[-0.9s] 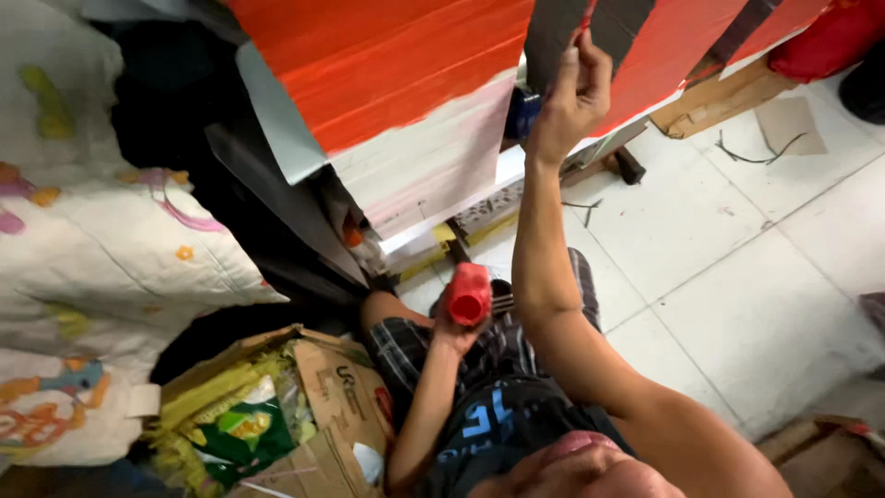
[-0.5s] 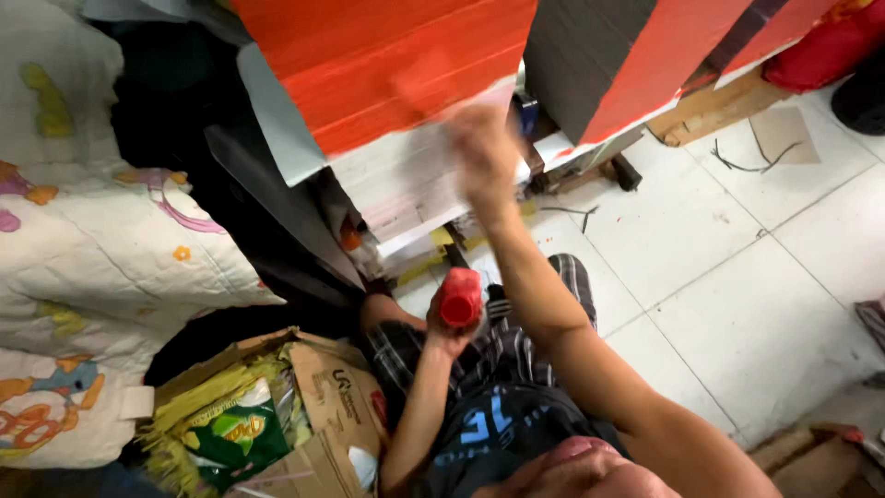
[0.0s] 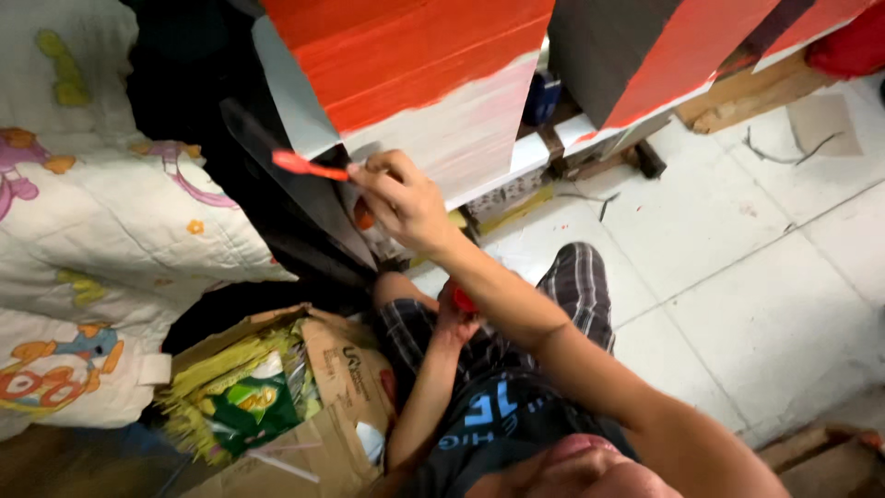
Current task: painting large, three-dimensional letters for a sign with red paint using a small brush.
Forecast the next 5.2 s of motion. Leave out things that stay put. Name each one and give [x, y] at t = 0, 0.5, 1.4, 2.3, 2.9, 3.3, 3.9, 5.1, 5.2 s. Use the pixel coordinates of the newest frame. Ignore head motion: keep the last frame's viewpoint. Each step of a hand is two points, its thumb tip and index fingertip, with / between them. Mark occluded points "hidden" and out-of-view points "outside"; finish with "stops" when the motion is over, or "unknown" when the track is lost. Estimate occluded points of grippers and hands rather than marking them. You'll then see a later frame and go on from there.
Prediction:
red plastic paint bottle: [463, 297] [463, 292] [466, 286] [461, 288] [457, 288] [458, 287] [454, 300] [689, 167] [692, 165]
small paint-covered toothbrush: [318, 170] [467, 108] [408, 127] [613, 23] hidden hidden [314, 192] [687, 310] [675, 310]
left hand: [455, 266]/[473, 274] [449, 279]/[476, 276] [444, 276]/[468, 280] [437, 278]/[470, 276] [440, 277]/[465, 282] [437, 276]/[467, 281] [441, 282]/[460, 286] [663, 122]/[701, 127] [666, 113]/[705, 115]
right hand: [399, 163]/[395, 154] [498, 134]/[483, 136] [451, 169]/[434, 155] [596, 54]/[576, 55] [514, 109]/[510, 85] [524, 148]/[518, 116] [370, 192]/[371, 183] [681, 348]/[696, 329] [674, 345]/[686, 328]

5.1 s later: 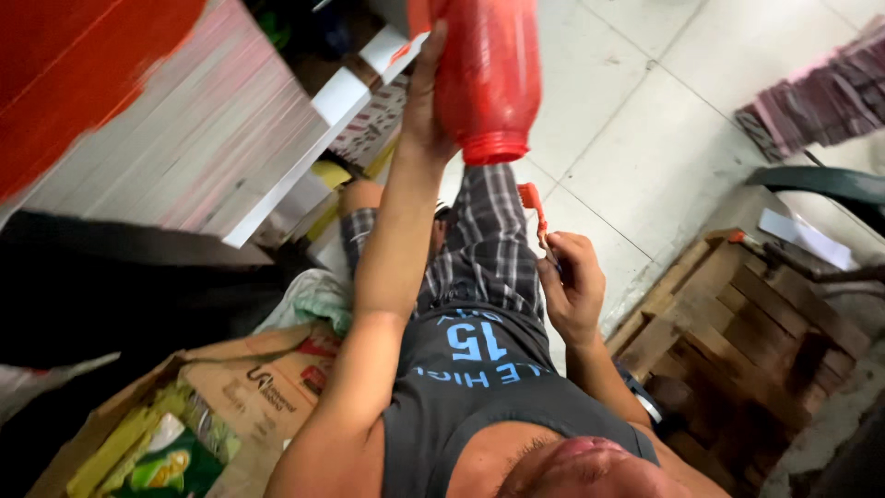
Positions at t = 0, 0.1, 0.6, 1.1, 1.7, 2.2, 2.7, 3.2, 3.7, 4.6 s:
red plastic paint bottle: [488, 72] [484, 74] [453, 96] [460, 97] [430, 115] [412, 116] [414, 117] [430, 126] [420, 152] [349, 259]
small paint-covered toothbrush: [539, 221] [529, 225] [502, 213] [519, 204] [485, 183] [480, 158] [478, 163] [505, 164] [460, 176] [293, 90]
left hand: [439, 29]/[486, 18] [431, 21]/[477, 8] [392, 63]/[421, 7] [393, 63]/[423, 9] [386, 100]/[417, 71] [386, 116]/[384, 94] [384, 114]/[389, 103] [391, 120]/[427, 115] [376, 150]/[425, 147] [320, 255]/[350, 249]
right hand: [543, 260]/[551, 238] [538, 259]/[542, 240] [512, 242]/[514, 218] [523, 229]/[527, 205] [518, 223]/[507, 198] [519, 194]/[490, 161] [523, 175]/[494, 169] [546, 174]/[539, 167] [482, 186]/[474, 193] [304, 121]/[301, 102]

